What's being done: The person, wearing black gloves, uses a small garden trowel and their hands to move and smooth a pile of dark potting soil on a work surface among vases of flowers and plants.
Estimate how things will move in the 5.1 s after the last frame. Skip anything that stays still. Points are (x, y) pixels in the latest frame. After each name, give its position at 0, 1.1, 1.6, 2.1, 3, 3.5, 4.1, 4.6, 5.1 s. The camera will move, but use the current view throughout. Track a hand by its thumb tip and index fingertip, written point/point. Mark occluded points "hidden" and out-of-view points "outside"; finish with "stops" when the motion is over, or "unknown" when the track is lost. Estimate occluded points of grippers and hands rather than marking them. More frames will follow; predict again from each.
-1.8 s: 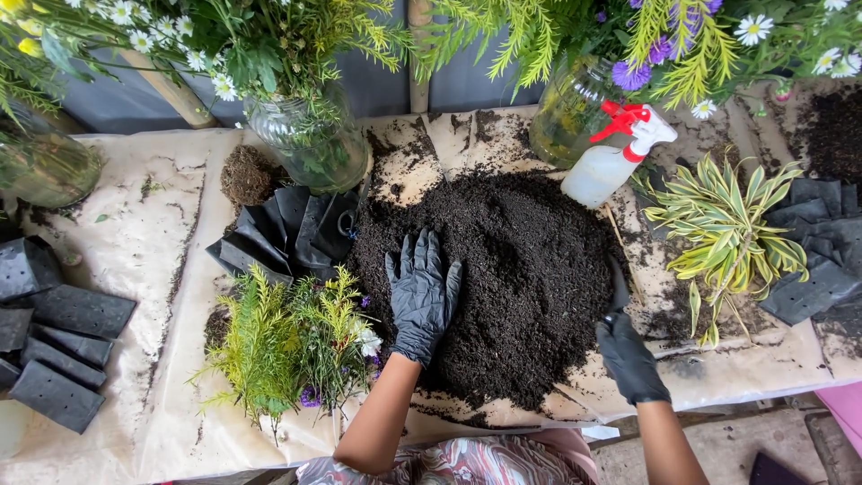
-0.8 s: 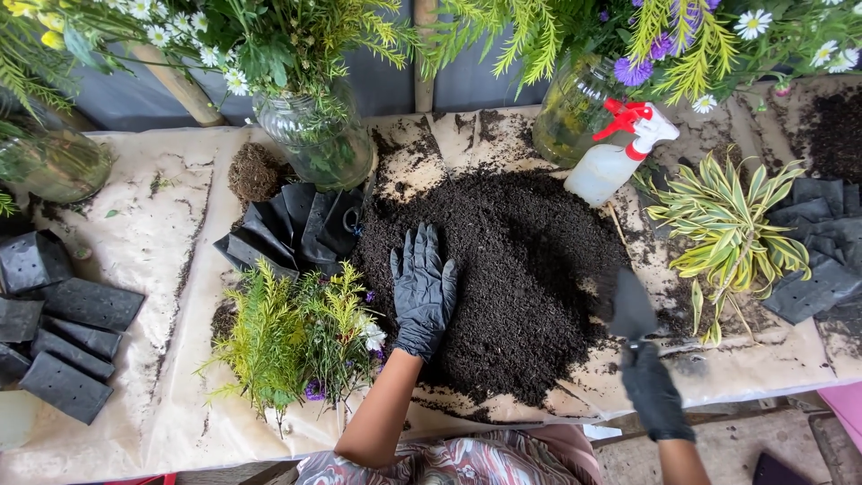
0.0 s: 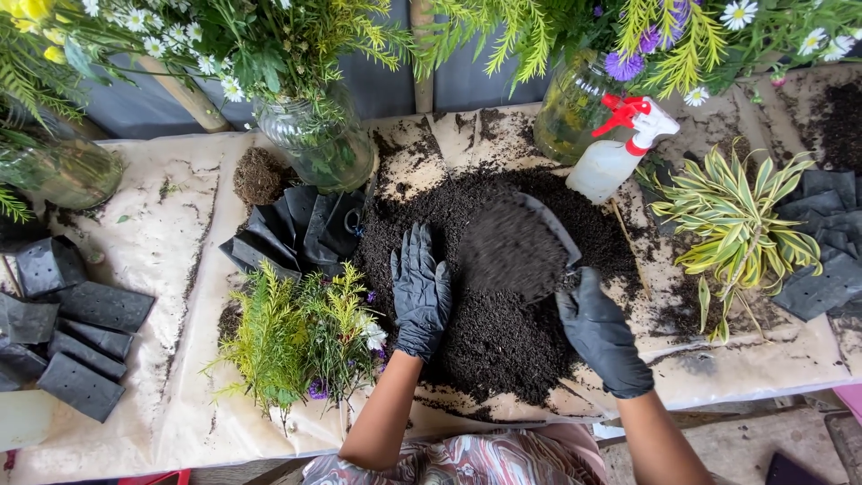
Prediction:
small black garden trowel: (564, 245) (592, 188) (582, 228) (548, 171) (488, 157) (518, 175) (587, 250) (556, 203) (584, 271)
pile of dark potting soil: (496, 283) (490, 283) (493, 281) (491, 278) (485, 269) (492, 275) (492, 285) (488, 287) (485, 292)
left hand: (445, 263)/(428, 227) (449, 262)/(432, 227) (450, 262)/(432, 227) (450, 261)/(432, 225) (449, 251)/(429, 215) (447, 259)/(427, 222) (445, 263)/(427, 227) (431, 183)/(419, 178) (425, 192)/(418, 183)
right hand: (573, 265)/(564, 289) (595, 230)/(606, 211) (574, 254)/(578, 246) (558, 181)/(562, 184) (499, 172)/(506, 173) (541, 186)/(549, 187) (575, 272)/(579, 276) (566, 248)/(587, 229) (590, 311)/(597, 289)

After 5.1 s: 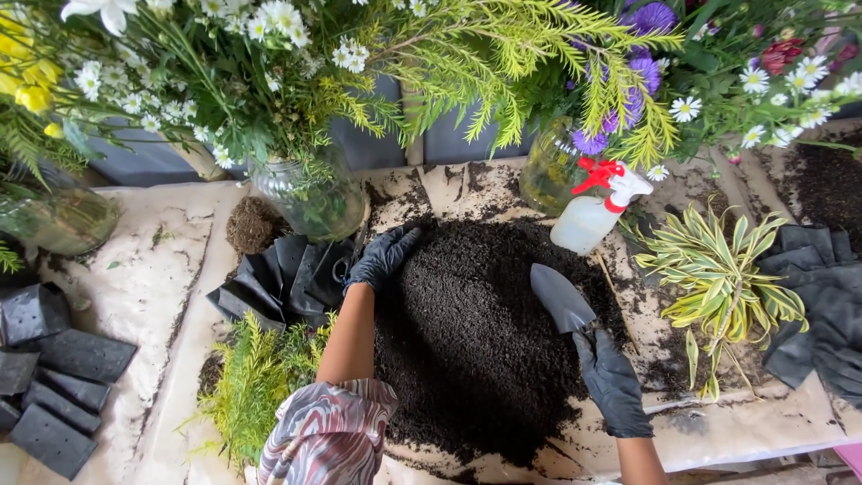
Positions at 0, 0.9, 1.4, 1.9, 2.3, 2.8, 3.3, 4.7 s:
small black garden trowel: (572, 311) (589, 298) (567, 317) (504, 263) (448, 312) (507, 312) (612, 368) (509, 277)
pile of dark potting soil: (474, 331) (474, 316) (469, 312) (466, 313) (467, 308) (469, 311) (475, 315) (479, 311)
left hand: (417, 233)/(411, 224) (453, 231)/(457, 207) (414, 342)/(395, 304) (412, 338)/(409, 299) (429, 335)/(396, 300) (440, 336)/(409, 301) stops
right hand: (579, 351)/(586, 329) (591, 330)/(600, 327) (575, 361)/(561, 354) (543, 283)/(531, 281) (475, 357)/(468, 327) (524, 350)/(525, 325) (656, 409)/(639, 392) (509, 305)/(525, 298)

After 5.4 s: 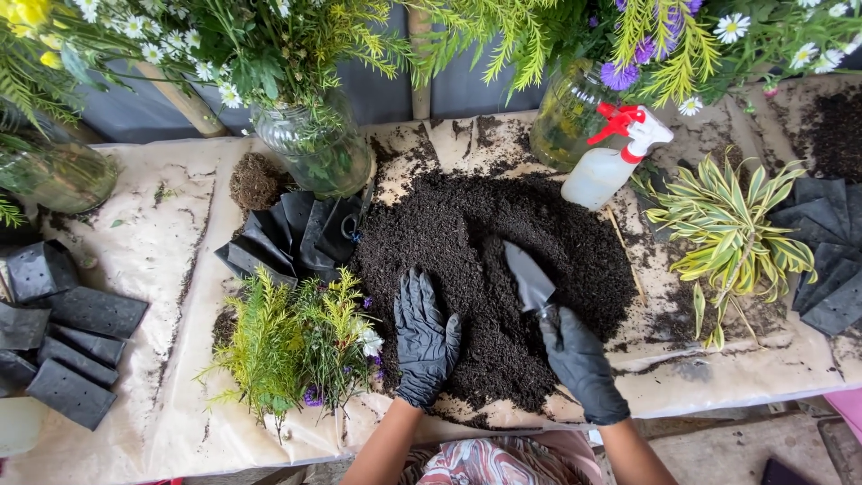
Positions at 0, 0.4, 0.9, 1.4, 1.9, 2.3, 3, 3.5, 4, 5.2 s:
small black garden trowel: (536, 292) (502, 246) (549, 255) (567, 274) (558, 437) (487, 375) (506, 293) (562, 267) (539, 409) (473, 285)
left hand: (455, 315)/(424, 274) (457, 315)/(425, 273) (476, 271)/(447, 231) (481, 232)/(473, 229) (433, 296)/(421, 260) (422, 305)/(419, 264) (419, 297)/(408, 267) (421, 301)/(411, 271) (415, 313)/(428, 275) (430, 320)/(413, 271)
right hand: (560, 320)/(547, 312) (522, 266)/(518, 260) (557, 286)/(560, 273) (588, 310)/(563, 314) (600, 469)/(577, 447) (481, 379)/(492, 385) (535, 314)/(522, 320) (570, 301)/(566, 301) (575, 432)/(568, 412) (490, 313)/(486, 318)

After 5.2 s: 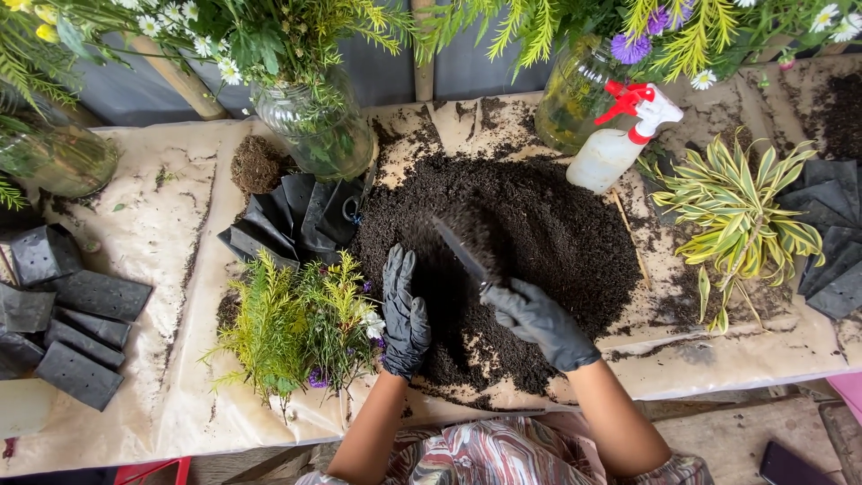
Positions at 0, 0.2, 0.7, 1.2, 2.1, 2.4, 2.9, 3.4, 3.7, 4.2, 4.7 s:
small black garden trowel: (473, 265) (511, 244) (540, 252) (492, 307) (472, 299) (485, 265) (567, 248) (543, 274) (503, 284) (456, 290) (522, 273)
left hand: (430, 300)/(413, 251) (427, 297)/(418, 251) (426, 302)/(422, 256) (411, 301)/(408, 260) (425, 271)/(405, 243) (424, 281)/(406, 249) (415, 299)/(411, 258) (428, 308)/(418, 264) (429, 302)/(417, 261) (420, 298)/(401, 261) (438, 299)/(412, 261)
right hand: (490, 293)/(486, 299) (533, 267)/(513, 285) (559, 275)/(548, 277) (539, 345)/(515, 336) (455, 318)/(471, 310) (487, 287)/(490, 288) (587, 270)/(574, 289) (547, 301)/(547, 303) (516, 306)/(511, 310) (484, 336)/(483, 310) (551, 322)/(539, 299)

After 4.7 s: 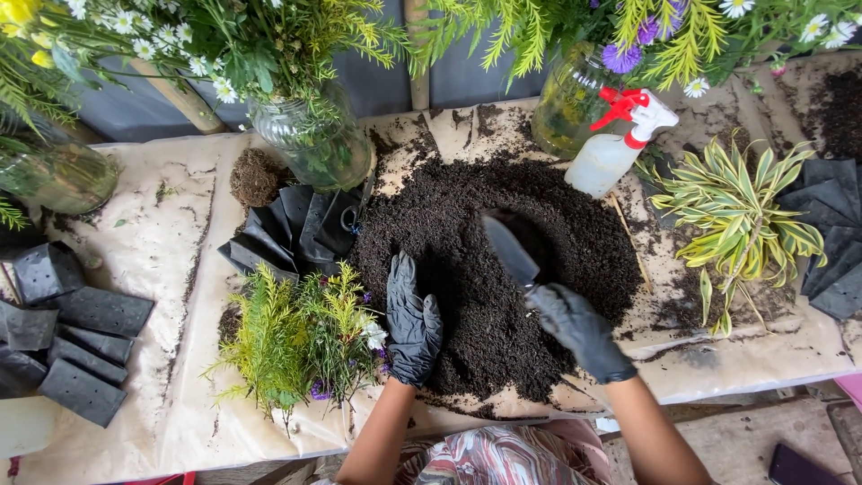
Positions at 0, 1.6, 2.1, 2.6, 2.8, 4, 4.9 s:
small black garden trowel: (521, 267) (611, 278) (634, 237) (578, 223) (590, 186) (504, 158) (451, 155)
left hand: (439, 293)/(412, 257) (432, 297)/(422, 261) (435, 299)/(428, 260) (435, 300)/(431, 261) (435, 299)/(429, 260) (438, 296)/(422, 259) (440, 292)/(418, 254)
right hand: (551, 315)/(539, 292) (599, 316)/(605, 311) (639, 277)/(644, 270) (588, 261)/(595, 260) (596, 224)/(604, 219) (528, 200)/(529, 190) (480, 190)/(469, 179)

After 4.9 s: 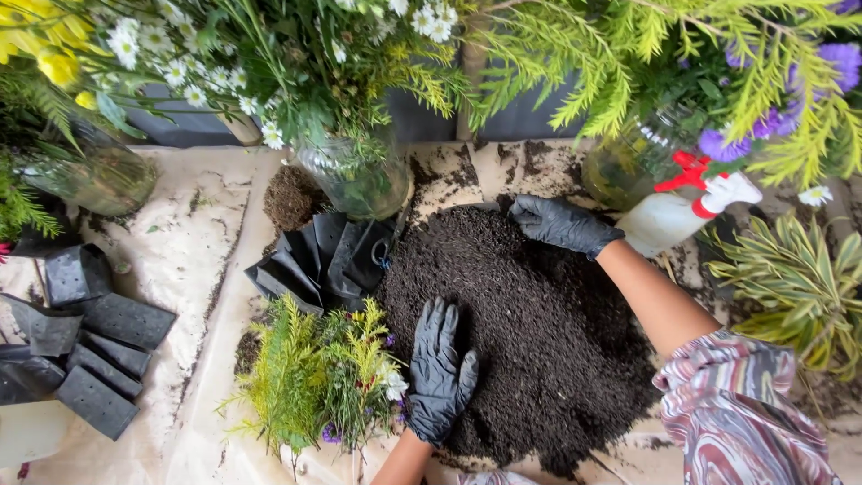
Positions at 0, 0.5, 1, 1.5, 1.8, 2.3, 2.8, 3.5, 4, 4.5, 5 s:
small black garden trowel: (500, 206) (571, 283) (681, 343) (710, 376) stops
pile of dark potting soil: (512, 331) (524, 342) (531, 343) (524, 336) (518, 332) (527, 337) (519, 324) (521, 322) (521, 315) (523, 333) (525, 327)
left hand: (472, 352)/(453, 306) (476, 349)/(451, 304) (487, 326)/(445, 273) (526, 345)/(511, 258) (508, 274)/(491, 272) (502, 280)/(493, 229) (460, 300)/(448, 265) (480, 316)/(454, 274) (463, 313)/(449, 271) (480, 324)/(451, 269) (499, 334)/(452, 274)
right hand: (521, 233)/(510, 219) (621, 309)/(611, 277) (630, 360)/(669, 323) (539, 344)/(529, 269) (554, 313)/(539, 247) (525, 279)/(522, 235) (495, 304)/(486, 279) (498, 394)/(496, 313) (518, 320)/(511, 274) (566, 296)/(573, 251) (570, 268)/(574, 252)

